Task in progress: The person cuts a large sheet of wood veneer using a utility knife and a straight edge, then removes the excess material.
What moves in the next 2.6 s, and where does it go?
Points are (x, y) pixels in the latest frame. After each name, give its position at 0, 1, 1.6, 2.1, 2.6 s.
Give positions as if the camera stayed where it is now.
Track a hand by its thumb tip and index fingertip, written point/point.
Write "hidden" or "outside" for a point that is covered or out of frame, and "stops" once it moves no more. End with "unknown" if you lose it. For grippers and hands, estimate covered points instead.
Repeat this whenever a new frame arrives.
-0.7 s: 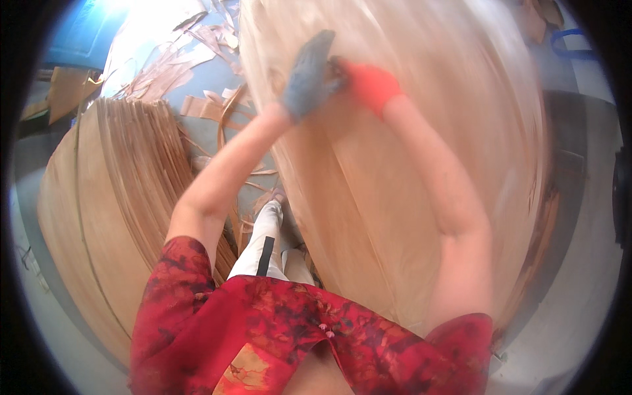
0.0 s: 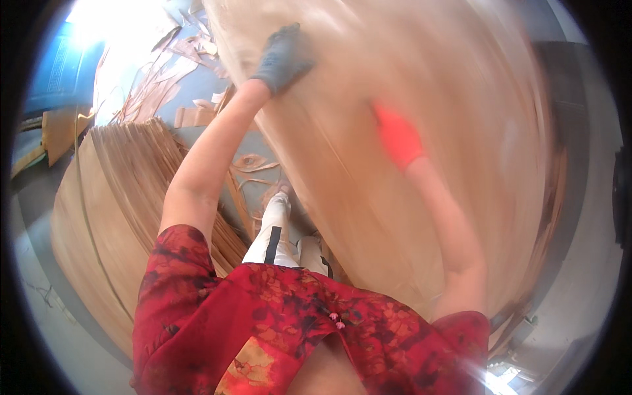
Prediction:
utility knife: (376, 107) (417, 180) (428, 218) (436, 270) (438, 299)
left hand: (312, 60)/(303, 25) (385, 120)/(396, 94) (390, 152)/(403, 134) (390, 142)/(401, 123) (388, 141)/(397, 121)
right hand: (379, 119)/(372, 104) (419, 191)/(415, 182) (428, 233)/(426, 218) (435, 282)/(436, 270) (433, 307)/(443, 296)

